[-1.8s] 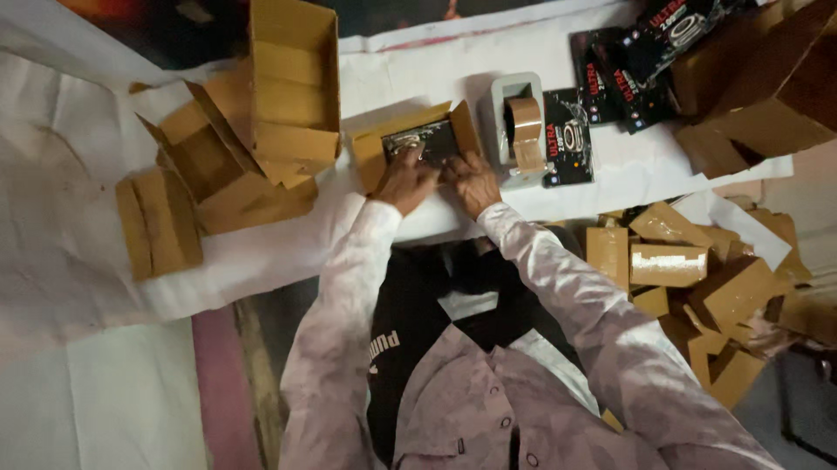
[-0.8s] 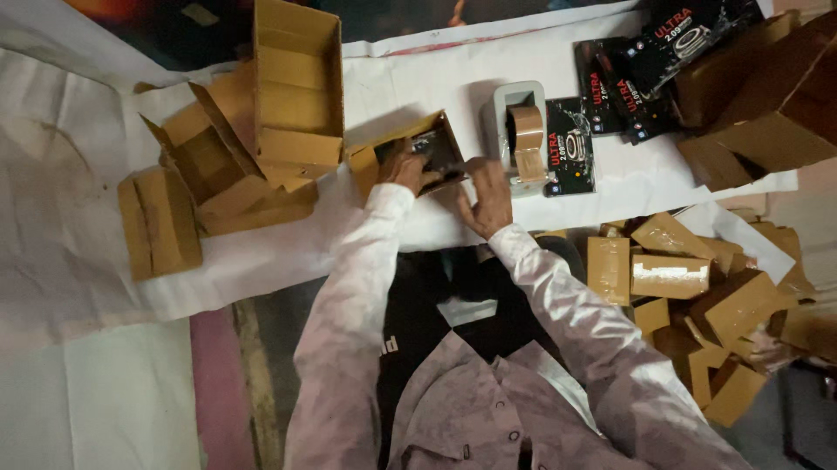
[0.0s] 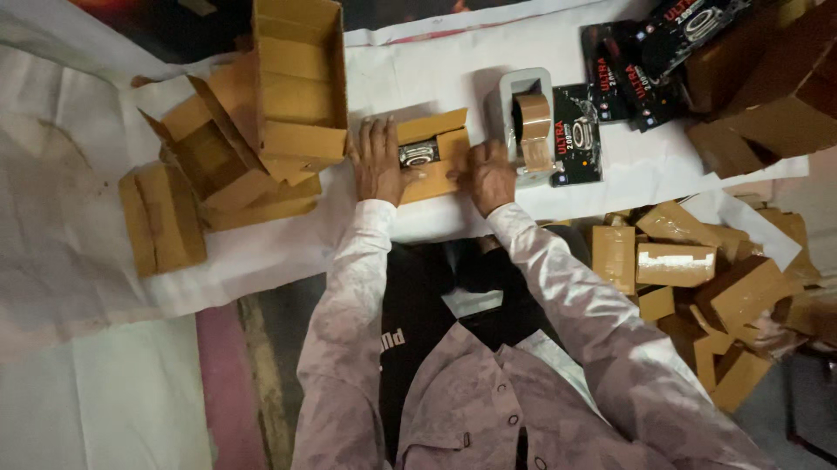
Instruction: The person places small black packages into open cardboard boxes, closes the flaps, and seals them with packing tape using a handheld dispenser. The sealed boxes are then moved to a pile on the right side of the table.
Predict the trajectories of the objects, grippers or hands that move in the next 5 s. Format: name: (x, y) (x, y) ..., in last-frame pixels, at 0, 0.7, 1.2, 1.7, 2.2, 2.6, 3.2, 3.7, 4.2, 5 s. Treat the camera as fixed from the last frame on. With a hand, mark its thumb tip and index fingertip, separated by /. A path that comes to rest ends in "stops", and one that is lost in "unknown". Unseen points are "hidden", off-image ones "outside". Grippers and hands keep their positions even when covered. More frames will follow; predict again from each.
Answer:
strip of brown packing tape: hidden hidden hidden (531, 167) (520, 183) (489, 211) (465, 152) (452, 158) hidden hidden
left hand: (422, 177)/(390, 122) (493, 203)/(468, 134) (512, 187)/(457, 121) (511, 184)/(458, 116) (510, 179)/(460, 115) (464, 187)/(419, 116) (444, 205)/(406, 138) (441, 195)/(410, 138) (443, 191)/(405, 136) (435, 186)/(407, 132)
right hand: (453, 178)/(474, 160) (542, 158)/(555, 154) (516, 145)/(535, 152) (527, 177)/(529, 184) (512, 197)/(515, 205) (497, 208)/(511, 187) (484, 153)/(475, 128) (452, 189)/(460, 156) (431, 178)/(453, 138) (421, 198)/(450, 139)

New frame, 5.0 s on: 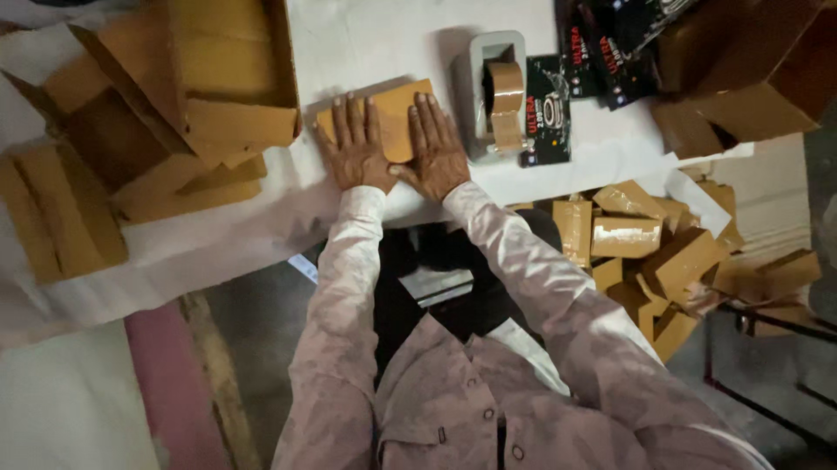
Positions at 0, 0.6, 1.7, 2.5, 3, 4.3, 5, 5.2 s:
small brown cardboard box: (377, 127) (381, 127) (379, 132) (378, 133) (386, 133) (383, 130) (390, 161) (387, 162)
strip of brown packing tape: hidden hidden hidden (492, 157) (486, 181) (450, 162) (409, 148) (408, 152)
left hand: (401, 160)/(370, 99) (412, 168)/(370, 101) (486, 164)/(400, 101) (478, 158)/(402, 100) (463, 159)/(408, 90) (418, 169)/(386, 86) (400, 197)/(388, 126) (399, 197)/(388, 126)
right hand: (388, 174)/(417, 109) (496, 204)/(496, 213) (493, 126)/(501, 140) (496, 162)/(510, 156) (496, 176)/(502, 169) (459, 162)/(464, 150) (425, 133)/(430, 112) (432, 143)/(437, 126)

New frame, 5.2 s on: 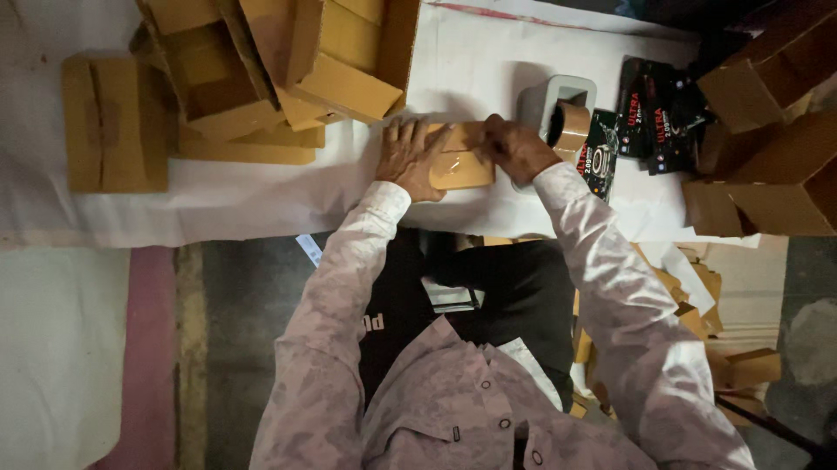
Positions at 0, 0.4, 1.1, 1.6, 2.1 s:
left hand: (440, 192)/(452, 121) (438, 193)/(450, 121) (433, 198)/(464, 151) (451, 191)/(425, 116) (454, 191)/(429, 109)
right hand: (483, 149)/(491, 136) (484, 149)/(485, 137) (487, 131)/(514, 100) (437, 204)/(471, 149) (425, 137)/(434, 109)

